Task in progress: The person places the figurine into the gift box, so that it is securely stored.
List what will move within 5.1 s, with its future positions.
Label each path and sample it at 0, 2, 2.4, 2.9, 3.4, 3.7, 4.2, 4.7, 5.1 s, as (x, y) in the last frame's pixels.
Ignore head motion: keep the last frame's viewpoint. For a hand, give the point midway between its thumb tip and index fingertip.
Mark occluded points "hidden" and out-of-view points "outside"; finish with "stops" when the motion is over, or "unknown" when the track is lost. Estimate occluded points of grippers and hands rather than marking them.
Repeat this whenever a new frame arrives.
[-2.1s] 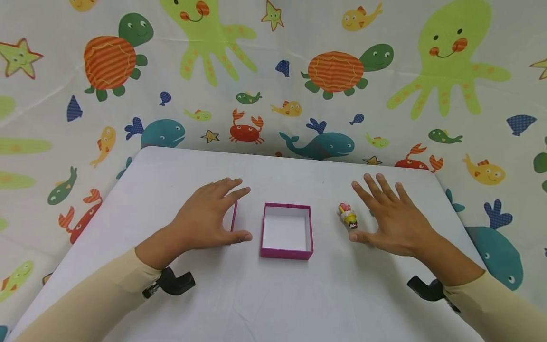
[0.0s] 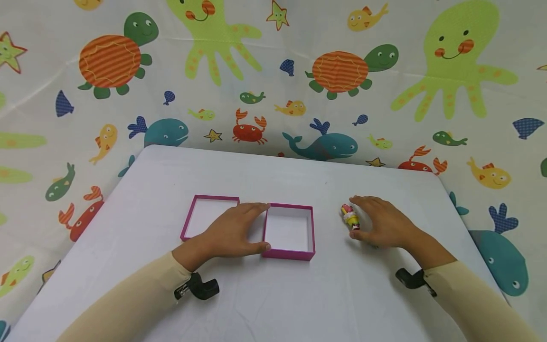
chubby pink and yellow figurine: (350, 217) (345, 220) (344, 220) (342, 221) (337, 216) (334, 210) (321, 210) (308, 213) (297, 219)
right hand: (346, 218) (341, 222) (339, 223) (336, 224) (330, 220) (327, 214) (315, 213) (300, 217) (290, 222)

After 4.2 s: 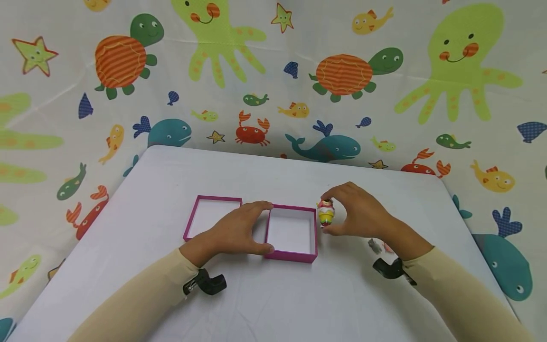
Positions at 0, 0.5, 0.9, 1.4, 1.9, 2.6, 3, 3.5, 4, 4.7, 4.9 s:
chubby pink and yellow figurine: (326, 213) (312, 216) (301, 222) (288, 228) (281, 231) (277, 235) (275, 237) stops
right hand: (319, 216) (304, 220) (294, 225) (282, 231) (274, 234) (270, 238) (268, 240) (269, 240) (275, 235) (300, 227) (309, 228)

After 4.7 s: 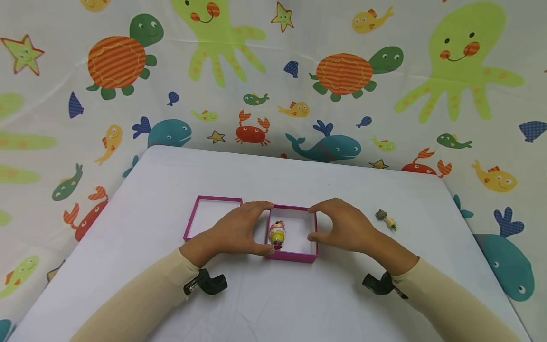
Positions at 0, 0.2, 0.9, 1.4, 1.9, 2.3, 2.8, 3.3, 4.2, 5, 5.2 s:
slim dark-haired figurine: (386, 219) (386, 219) (386, 219) (386, 219) (386, 219) (386, 219) (383, 224) (381, 223) (368, 212) (349, 218) (344, 218)
right hand: (304, 227) (312, 227) (339, 226) (358, 220) (372, 221) (377, 224) (378, 226) (376, 226) (363, 217) (343, 220) (338, 221)

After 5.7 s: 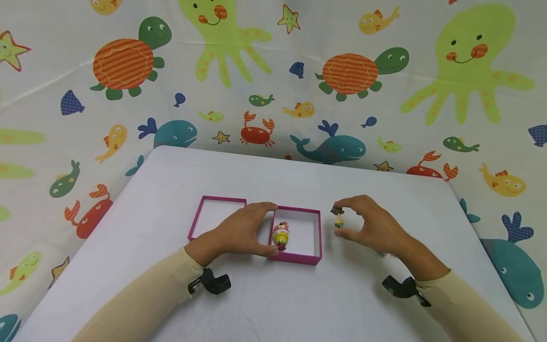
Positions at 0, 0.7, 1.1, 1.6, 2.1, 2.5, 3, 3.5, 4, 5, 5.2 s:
slim dark-haired figurine: (338, 219) (318, 226) (308, 230) (299, 232) (295, 235) stops
right hand: (331, 221) (310, 230) (299, 234) (290, 235) (286, 238) (286, 239) (287, 240) (299, 233) (323, 229) (366, 231) (371, 233)

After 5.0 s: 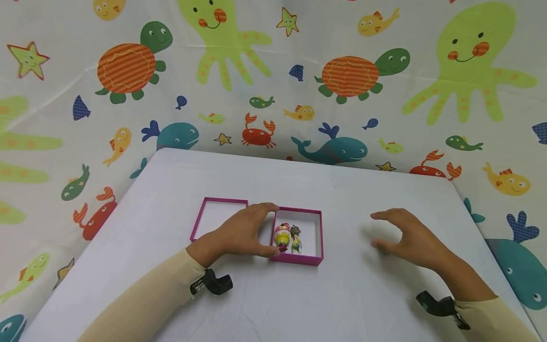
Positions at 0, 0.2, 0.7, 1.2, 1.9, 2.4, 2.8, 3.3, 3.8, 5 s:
small pink heart-shaped toy: (399, 250) (399, 250) (399, 250) (399, 250) (402, 245) (404, 246) (404, 247) (388, 232) (363, 224) (326, 228)
right hand: (368, 232) (373, 233) (388, 241) (395, 250) (398, 249) (398, 250) (397, 252) (383, 236) (360, 226) (319, 230)

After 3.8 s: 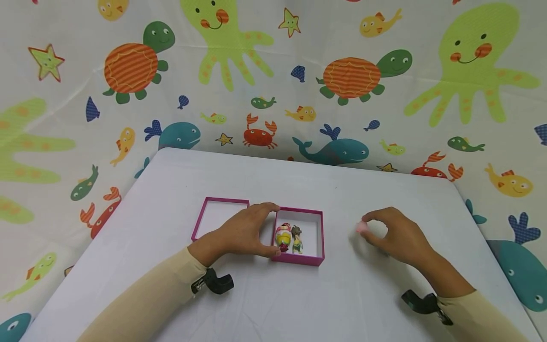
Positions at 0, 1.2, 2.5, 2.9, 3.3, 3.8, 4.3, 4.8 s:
small pink heart-shaped toy: (362, 227) (324, 230) (305, 248) stops
right hand: (358, 229) (317, 232) (298, 251) (298, 251) (305, 246) (330, 244) (352, 245) (370, 251)

